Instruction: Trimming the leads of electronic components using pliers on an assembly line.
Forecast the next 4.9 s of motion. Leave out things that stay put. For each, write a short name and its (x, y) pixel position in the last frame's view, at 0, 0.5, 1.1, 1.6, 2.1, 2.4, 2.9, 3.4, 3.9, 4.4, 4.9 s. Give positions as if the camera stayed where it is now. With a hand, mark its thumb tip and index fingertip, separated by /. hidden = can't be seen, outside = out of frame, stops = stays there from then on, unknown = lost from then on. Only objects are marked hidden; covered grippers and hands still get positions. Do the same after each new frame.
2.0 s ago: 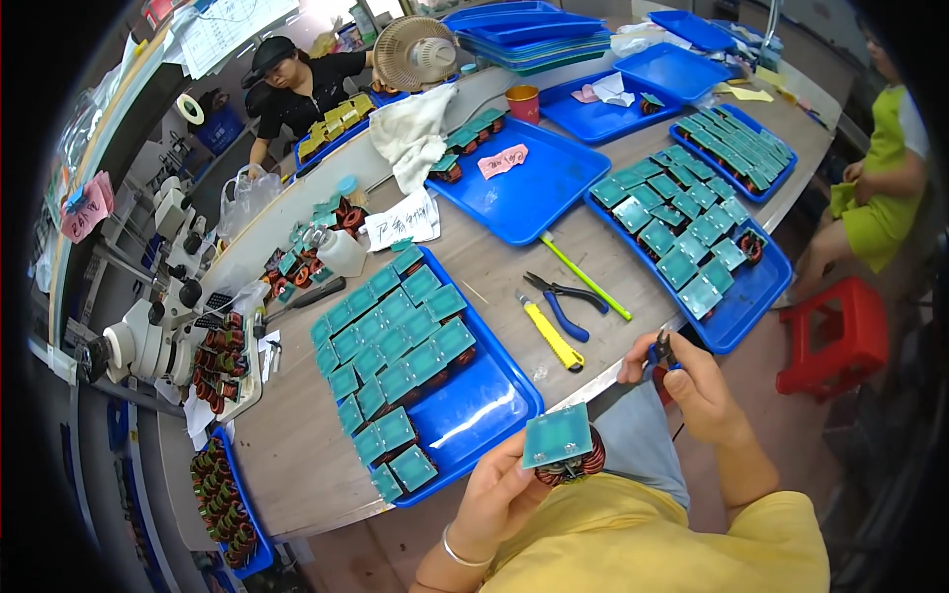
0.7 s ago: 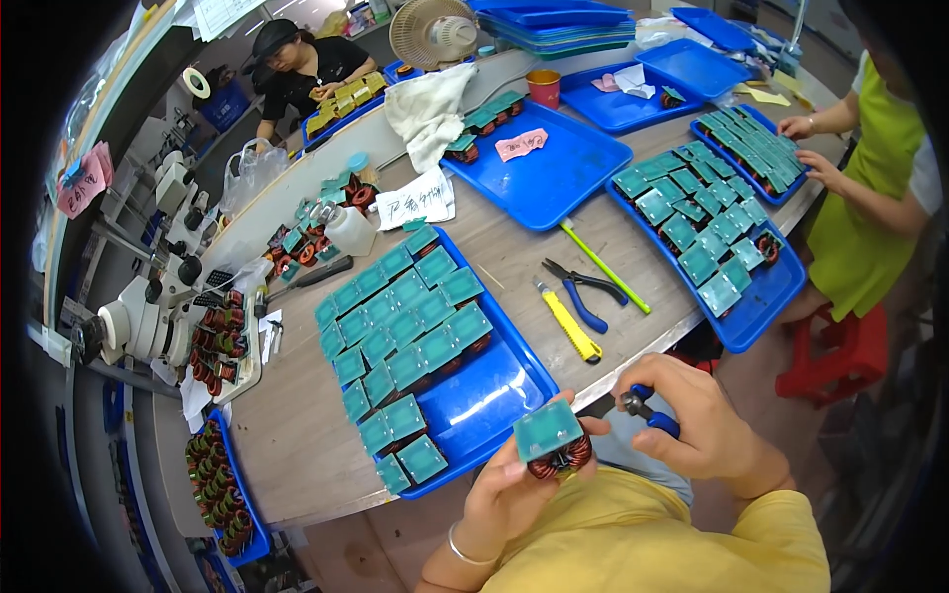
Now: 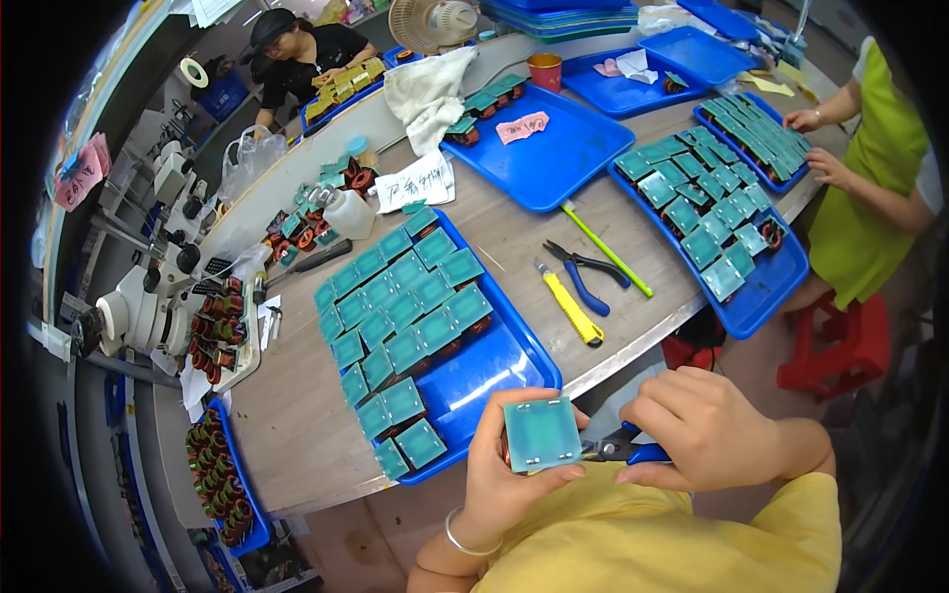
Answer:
blue-handled cutting pliers: (626, 448) (630, 463) (629, 459) (627, 465) (626, 469) (625, 461) (615, 457) (660, 445) (737, 504) (777, 535) (735, 391)
copper coil on teal board: (543, 434) (551, 454) (556, 451) (564, 448) (571, 451) (580, 436) (594, 442) (561, 395) (552, 377) (546, 363) (546, 395)
left hand: (588, 474)/(549, 394) (612, 491)/(552, 410) (605, 482)/(559, 404) (606, 492)/(564, 403) (610, 492)/(576, 409) (617, 488)/(581, 403) (603, 466)/(602, 424) (571, 426)/(560, 385) (548, 370)/(541, 338) (549, 381)/(532, 344) (566, 406)/(545, 368)
right hand: (620, 481)/(638, 422) (628, 492)/(652, 438) (626, 486)/(657, 437) (618, 495)/(647, 439) (617, 494)/(651, 446) (618, 481)/(653, 444) (610, 473)/(625, 449) (643, 456)/(651, 442) (788, 431)/(770, 438) (819, 506)/(813, 507) (724, 396)/(732, 378)

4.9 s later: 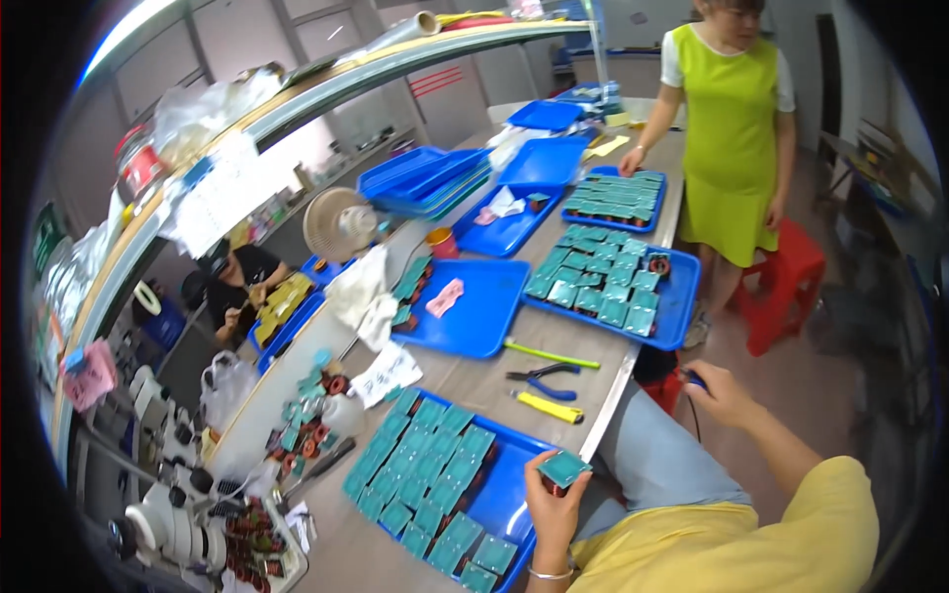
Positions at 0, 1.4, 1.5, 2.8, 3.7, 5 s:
blue-handled cutting pliers: (694, 380) (636, 508) (636, 508) (627, 475) (592, 439) (657, 267)
copper coil on teal board: (562, 471) (622, 544) (623, 544) (610, 492) (571, 468) (643, 238)
left hand: (581, 470)/(550, 455) (674, 541)/(605, 513) (673, 542)/(607, 514) (647, 505)/(603, 479) (539, 472)/(536, 444) (478, 533)/(466, 520)
right hand: (688, 388)/(686, 374) (648, 521)/(635, 484) (649, 522)/(637, 485) (635, 490)/(627, 462) (598, 470)/(581, 431) (652, 273)/(650, 255)

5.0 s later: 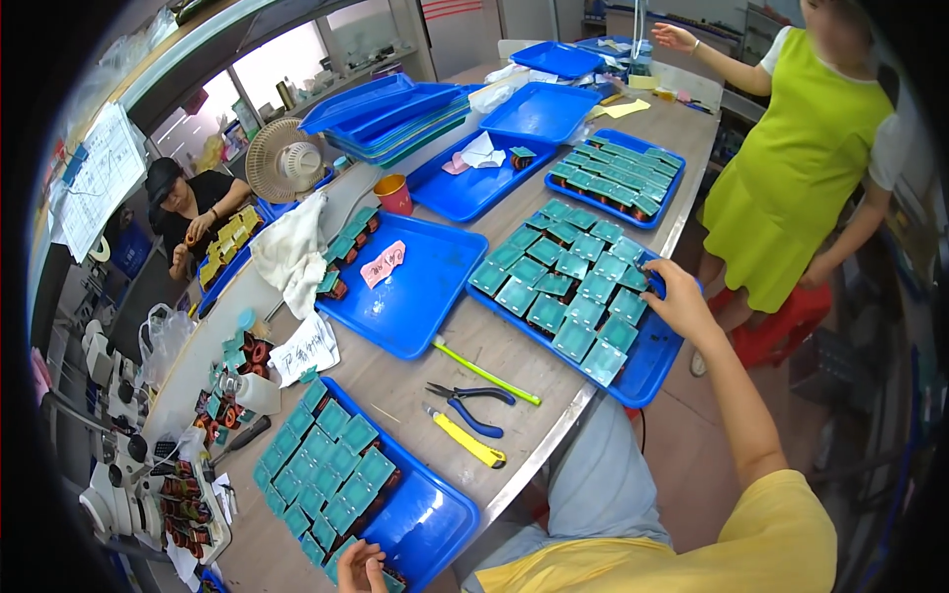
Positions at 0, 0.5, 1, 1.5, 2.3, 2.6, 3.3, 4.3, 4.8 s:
blue-handled cutting pliers: (655, 285) (663, 268) (689, 250) (520, 465) (497, 491) (494, 493) (494, 508) (524, 552) (532, 552)
copper coil on teal board: (385, 583) (385, 583) (385, 583) (367, 581) (452, 538) (464, 548) (433, 534) (454, 561) (466, 557)
left hand: (375, 562)/(364, 545) (348, 574)/(341, 561) (398, 591)/(362, 583) outside/(343, 547) (435, 562)/(439, 524) (428, 547)/(466, 530) (428, 563)/(436, 498) (520, 578)/(443, 529) (521, 587)/(454, 526)
right hand: (647, 290)/(651, 268) (665, 286)/(667, 276) (686, 258)/(678, 240) (516, 487)/(494, 460) (477, 548)/(456, 495) (480, 557)/(459, 504) (484, 556)/(472, 496) (531, 575)/(525, 526) (534, 573)/(539, 528)

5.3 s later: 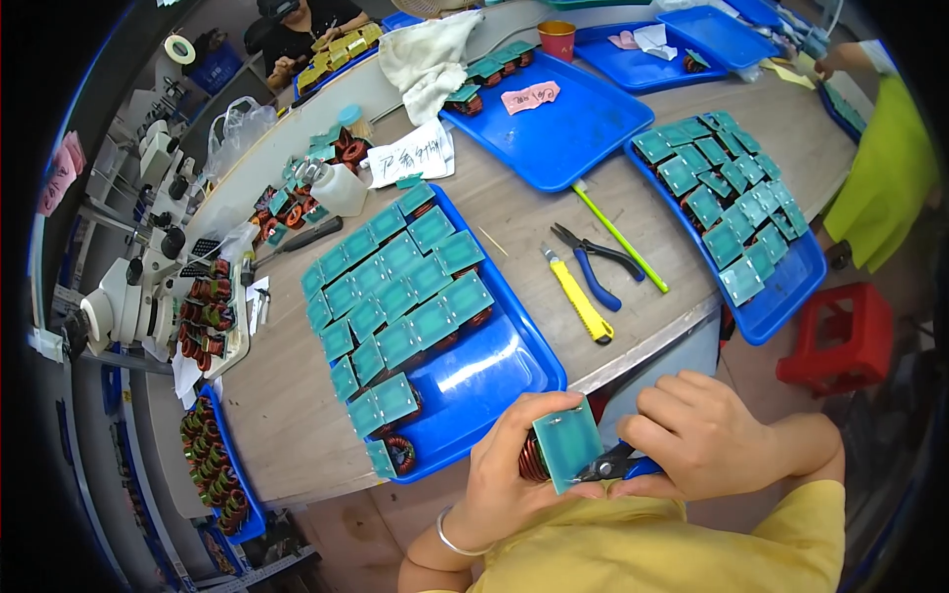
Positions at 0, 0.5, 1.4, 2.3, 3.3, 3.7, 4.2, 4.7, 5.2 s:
blue-handled cutting pliers: (618, 466) (618, 460) (639, 434) (650, 423) (626, 393) (645, 277) (543, 282) (657, 429) (647, 435)
copper coil on teal board: (565, 446) (568, 442) (579, 480) (566, 461) (573, 437) (548, 427) (526, 423) (528, 435) (548, 443)
yellow utility knife: (578, 298) (578, 298) (578, 298) (578, 298) (578, 298) (578, 298) (549, 275) (617, 434) (612, 432)
left hand: (612, 491)/(574, 398) (612, 481)/(575, 396) (615, 523)/(589, 426) (560, 523)/(587, 419) (588, 469)/(558, 399) (552, 461)/(557, 387) (523, 455)/(550, 382) (567, 482)/(530, 397) (595, 483)/(545, 402)
right hand: (613, 497)/(635, 436) (609, 481)/(640, 436) (626, 458)/(660, 408) (630, 459)/(648, 408) (595, 415)/(608, 396) (625, 293)/(632, 277) (560, 300)/(555, 265) (630, 454)/(580, 421) (609, 452)/(576, 417)

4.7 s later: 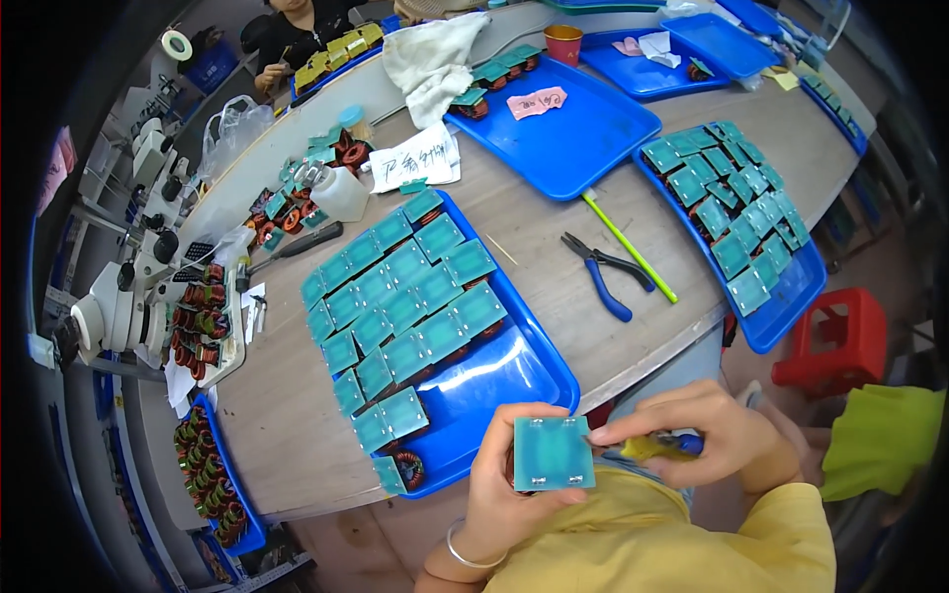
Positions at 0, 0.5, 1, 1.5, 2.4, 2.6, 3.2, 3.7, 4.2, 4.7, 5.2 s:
blue-handled cutting pliers: (679, 442) (670, 448) (672, 446) (661, 448) (659, 448) (657, 451) (652, 446) (657, 431) (656, 446) (690, 327) (639, 289)
copper coil on teal board: (553, 452) (572, 459) (574, 461) (569, 451) (567, 457) (563, 455) (555, 458) (551, 461) (552, 460) (503, 454) (234, 530)
yellow utility knife: (641, 448) (635, 445) (638, 448) (629, 445) (626, 448) (622, 447) (617, 445) (620, 438) (621, 445) (673, 383) (660, 345)
left hand: (594, 497)/(553, 413) (619, 496)/(570, 418) (620, 496)/(569, 418) (619, 487)/(566, 410) (611, 493)/(563, 417) (611, 492)/(559, 415) (601, 495)/(550, 418) (599, 507)/(550, 419) (598, 502)/(546, 419) (541, 489)/(509, 416) (232, 530)/(223, 534)
right hand: (652, 466)/(606, 437) (632, 465)/(602, 432) (643, 460)/(608, 432) (640, 461)/(602, 428) (636, 462)/(596, 429) (630, 465)/(595, 430) (621, 463)/(587, 429) (618, 457)/(590, 417) (620, 464)/(586, 433) (653, 351)/(634, 304) (636, 313)/(622, 285)

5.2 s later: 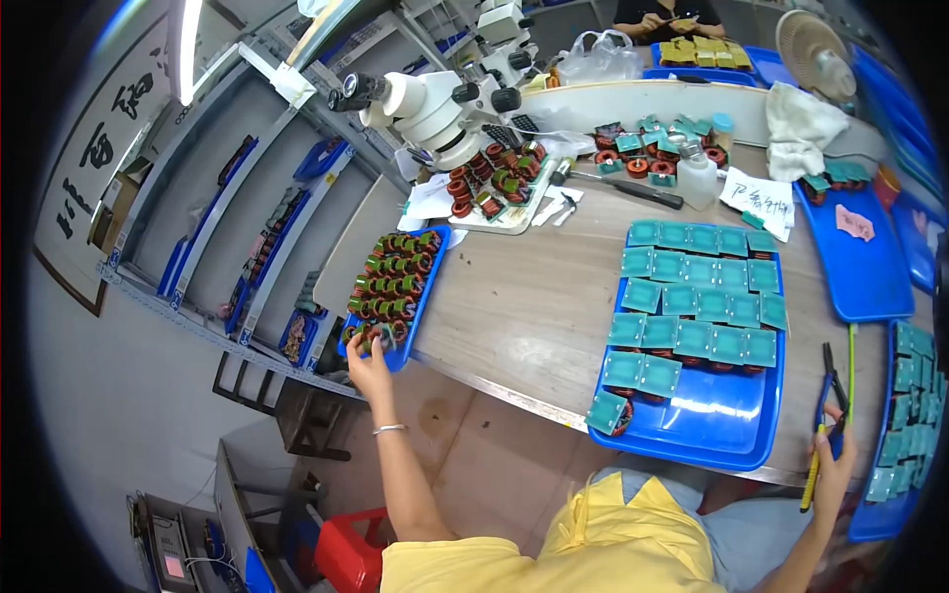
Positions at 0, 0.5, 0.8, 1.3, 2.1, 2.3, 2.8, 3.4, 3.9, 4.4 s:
blue-handled cutting pliers: (833, 423) (834, 423) (832, 419) (833, 422) (837, 428) (837, 431) (833, 433) (828, 433) (818, 430) (815, 413)
copper coil on teal board: (377, 339) (373, 344) (334, 332) (333, 328) (351, 319) (349, 321) (351, 320) (355, 322) (372, 301) (378, 329)
yellow utility knife: (813, 474) (811, 474) (809, 473) (809, 473) (811, 475) (810, 477) (810, 478) (810, 477) (813, 456) (796, 428)
left hand: (377, 338)/(362, 333) (374, 340)/(359, 336) (319, 342)/(329, 346) (330, 335)/(343, 337) (347, 325)/(354, 337) (347, 308)/(346, 333) (349, 329)/(350, 344) (362, 318)/(353, 332) (388, 298)/(356, 300) (618, 442)/(591, 403)
right hand: (819, 439)/(827, 411) (819, 440)/(827, 412) (818, 437)/(826, 410) (824, 438)/(832, 412) (826, 442)/(835, 413) (824, 445)/(833, 417) (819, 447)/(829, 416) (815, 444)/(824, 415) (805, 437)/(817, 407) (805, 421)/(822, 390)

